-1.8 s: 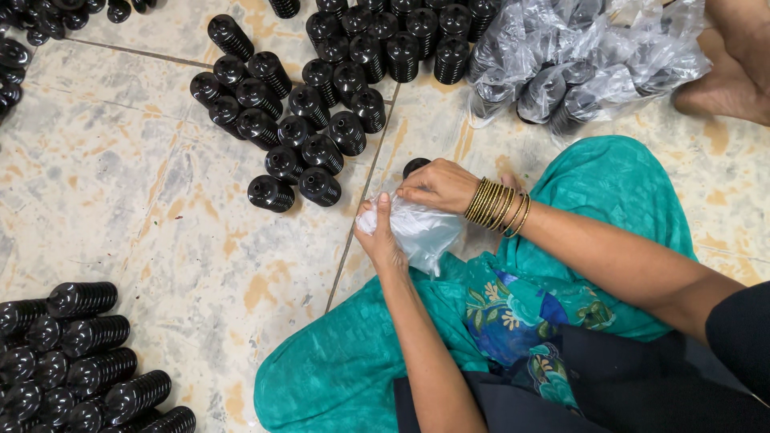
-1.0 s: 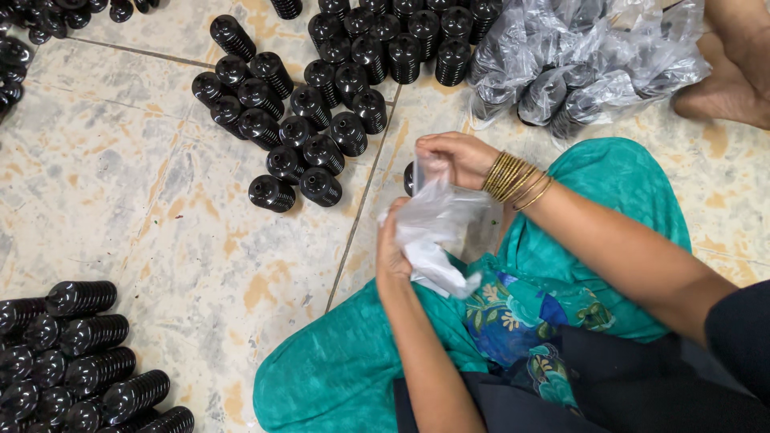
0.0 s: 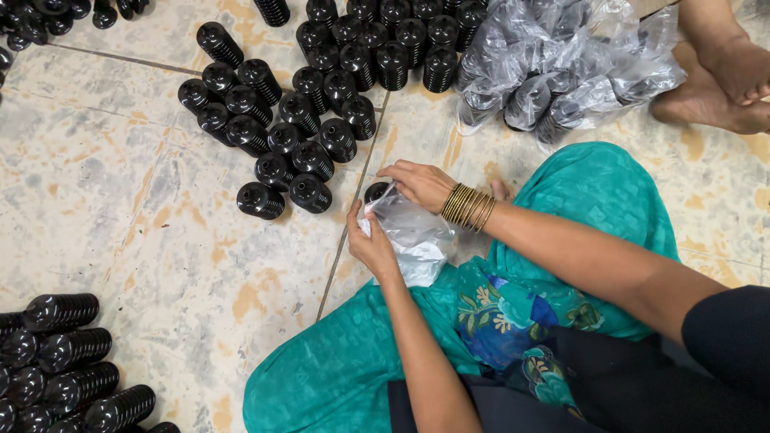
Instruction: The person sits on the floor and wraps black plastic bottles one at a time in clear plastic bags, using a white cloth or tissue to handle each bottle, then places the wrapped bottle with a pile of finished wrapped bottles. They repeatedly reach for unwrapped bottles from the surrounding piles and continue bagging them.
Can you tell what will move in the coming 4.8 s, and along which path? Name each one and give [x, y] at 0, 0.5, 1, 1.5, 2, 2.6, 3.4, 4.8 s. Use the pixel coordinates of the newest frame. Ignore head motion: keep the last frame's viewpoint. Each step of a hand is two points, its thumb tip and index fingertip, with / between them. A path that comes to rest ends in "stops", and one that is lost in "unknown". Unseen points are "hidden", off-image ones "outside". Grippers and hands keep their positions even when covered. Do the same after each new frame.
bunch of clear plastic bags: [411, 257] [412, 260] [420, 262] [409, 266] [403, 251] [403, 237] [425, 252] [408, 238]
black ribbed plastic bottle: [380, 197] [380, 197] [380, 197] [421, 175] [472, 119] stops
black ribbed plastic bottle: [440, 69] [440, 69] [440, 69] [440, 69] [442, 53] [396, 166] [405, 172] [405, 172]
clear plastic bag: [415, 223] [406, 218] [405, 220] [422, 198] [479, 116] stops
left hand: [370, 213]/[359, 202] [362, 208]/[365, 207] [370, 221]/[367, 219] [375, 244]/[364, 225] [385, 228]/[372, 209] [384, 224]/[369, 203] [405, 203]/[411, 210] [367, 204]/[375, 211]
right hand: [400, 187]/[381, 173] [399, 194]/[383, 187] [407, 188]/[405, 174] [407, 195]/[390, 181] [422, 87]/[430, 50] [397, 193]/[383, 161] [408, 199]/[405, 189] [393, 199]/[392, 192]

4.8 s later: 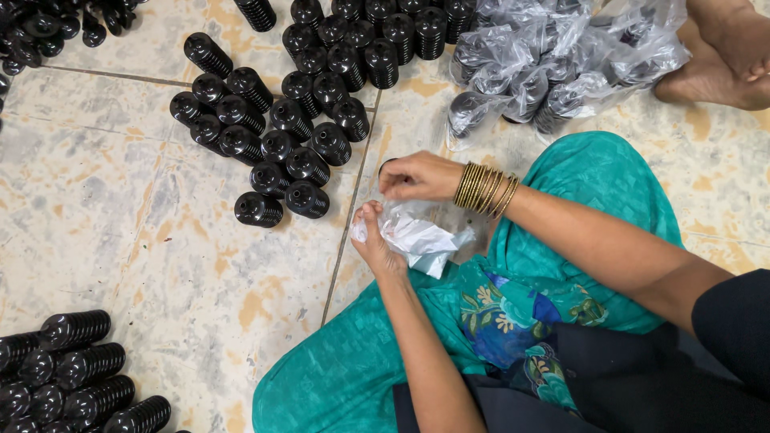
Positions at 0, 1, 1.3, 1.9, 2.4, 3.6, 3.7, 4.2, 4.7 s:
bunch of clear plastic bags: [409, 237] [410, 236] [428, 265] [423, 249] [417, 256] [420, 267] [418, 268] [414, 259] [395, 242]
black ribbed plastic bottle: [390, 171] [390, 171] [390, 171] [390, 171] [390, 171] [390, 171] [428, 201] [456, 72] [449, 70]
clear plastic bag: [433, 219] [429, 221] [438, 205] [403, 206] [397, 209] [400, 207] [399, 212] [453, 77] [451, 61]
left hand: [366, 205]/[375, 211] [371, 206]/[372, 210] [391, 213]/[402, 213] [376, 207]/[373, 207] [369, 209]/[370, 217] [394, 225]/[379, 230] [397, 224]/[378, 227] [384, 223]/[377, 219] [373, 243]/[358, 214]
right hand: [391, 200]/[389, 191] [389, 198]/[392, 192] [395, 161]/[394, 169] [404, 179]/[386, 172] [391, 190]/[371, 187] [388, 185]/[385, 165] [391, 223]/[374, 194] [431, 85]/[426, 72] [358, 142]/[342, 124]

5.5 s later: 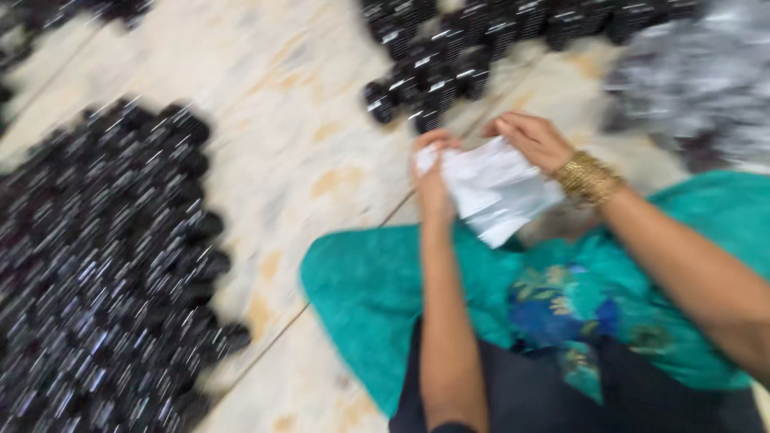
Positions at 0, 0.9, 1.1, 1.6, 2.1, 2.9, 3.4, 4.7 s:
bunch of clear plastic bags: [487, 183] [502, 183] [501, 181] [499, 184] [501, 191] [494, 207] [495, 216] [481, 203]
clear plastic bag: hidden hidden hidden hidden [528, 184] [578, 178] [550, 190] [529, 221]
left hand: [442, 143]/[444, 135] [482, 139]/[484, 143] [485, 140]/[482, 140] [485, 142]/[479, 145] [482, 148]/[477, 148] [489, 164]/[485, 158] [496, 160]/[489, 161] [478, 148]/[478, 161]
right hand: [502, 127]/[491, 130] [502, 147]/[506, 139] [505, 138]/[501, 139] [505, 146]/[500, 145] [506, 144]/[502, 144] [524, 125]/[511, 130] [511, 141]/[499, 134] [500, 156]/[493, 152]

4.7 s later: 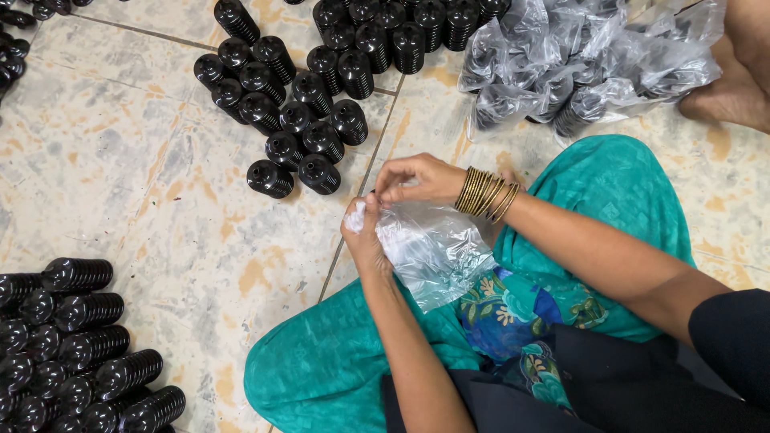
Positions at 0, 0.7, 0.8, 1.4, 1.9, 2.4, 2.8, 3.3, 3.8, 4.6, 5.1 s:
bunch of clear plastic bags: [395, 244] [395, 264] [394, 262] [399, 253] [397, 251] [398, 261] [394, 265] [402, 256] [449, 330] hidden outside
black ribbed plastic bottle: [374, 198] [374, 198] [374, 198] [374, 198] [385, 209] [389, 209] [416, 131] [480, 51] [499, 50] hidden hidden
clear plastic bag: [436, 253] [425, 232] [417, 234] [399, 222] [384, 202] [387, 204] [427, 128] [501, 33] [510, 35] hidden hidden
left hand: [370, 196]/[376, 205] [379, 224]/[377, 221] [371, 224]/[367, 220] [366, 205]/[360, 214] [363, 208]/[362, 212] [382, 226]/[364, 229] [392, 223]/[367, 226] [400, 218]/[393, 215] [417, 319]/[411, 307] unknown
right hand: [390, 199]/[384, 194] [407, 188]/[386, 177] [400, 195]/[376, 183] [388, 195]/[368, 190] [394, 203]/[379, 191] [383, 185]/[378, 165] [412, 140]/[395, 129] [446, 88]/[435, 39] [434, 103]/[427, 76] [371, 147]/[360, 152] [394, 338]/[375, 333]

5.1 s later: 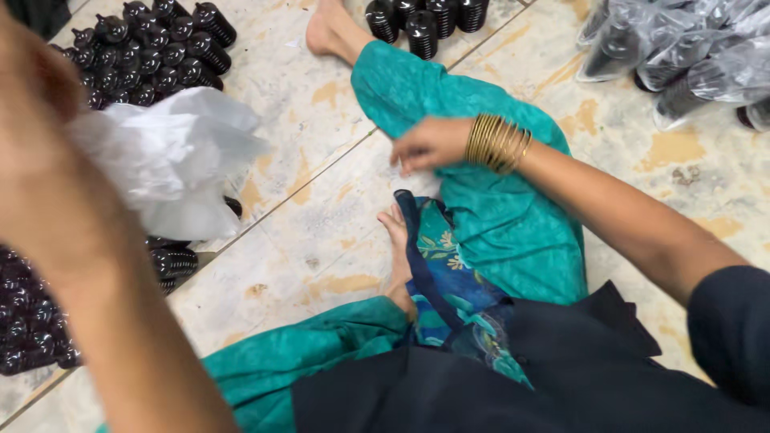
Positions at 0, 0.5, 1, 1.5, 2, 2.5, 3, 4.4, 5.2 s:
bunch of clear plastic bags: [174, 156] [145, 268] [243, 248] [260, 237] [265, 247] [266, 245] [271, 247] [319, 263] [289, 282]
clear plastic bag: hidden hidden hidden hidden [247, 235] [250, 234] [254, 229] [286, 224] [245, 205]
left hand: [60, 50]/[69, 91] [105, 291]/[61, 279] [226, 252]/[208, 243] [249, 225]/[232, 209] [250, 226]/[254, 225] [252, 226]/[254, 231] [247, 225]/[253, 224] [285, 229]/[287, 233] [266, 228]/[263, 227]
right hand: [408, 173]/[397, 166] [292, 203]/[276, 191] [247, 218]/[225, 212] [255, 214]/[253, 205] [256, 214]/[259, 213] [254, 214]/[264, 216] [264, 214]/[268, 212] [288, 202]/[276, 201] [268, 212]/[258, 199]

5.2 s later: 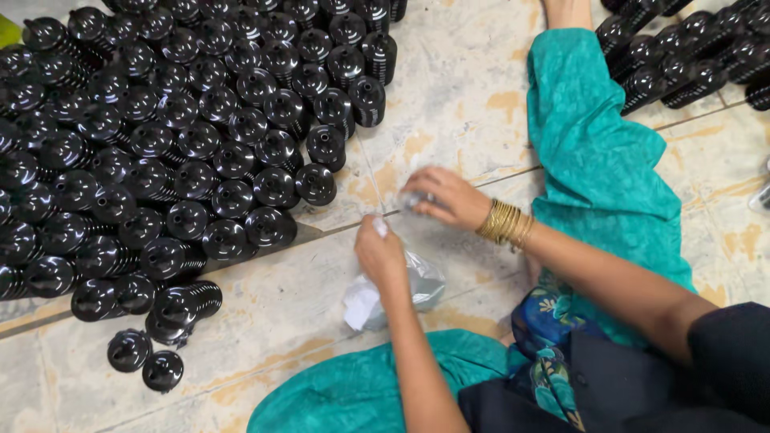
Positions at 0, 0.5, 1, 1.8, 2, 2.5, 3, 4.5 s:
bunch of clear plastic bags: [391, 292] [399, 251] [416, 248] [417, 266] [417, 260] [421, 262] [419, 264] [430, 271]
black ribbed plastic bottle: [416, 201] [432, 106] stops
black ribbed plastic bottle: [367, 100] [365, 98] [410, 191] stops
clear plastic bag: [415, 200] [434, 102] stops
clear plastic bag: hidden hidden [431, 248] [434, 281] [441, 276] [447, 284] [439, 279] [444, 227]
left hand: [383, 221]/[377, 216] [359, 219]/[358, 212] [399, 208]/[386, 210] [402, 210]/[401, 215] [404, 203]/[398, 219] [404, 211]/[401, 210] [405, 209]/[402, 217] [415, 228]/[418, 219]
right hand: [416, 211]/[406, 190] [360, 117]/[355, 77] [423, 180]/[412, 171] [422, 213]/[416, 209] [426, 204]/[422, 203] [424, 216]/[419, 213] [427, 212]/[426, 212] [446, 193]/[432, 182]

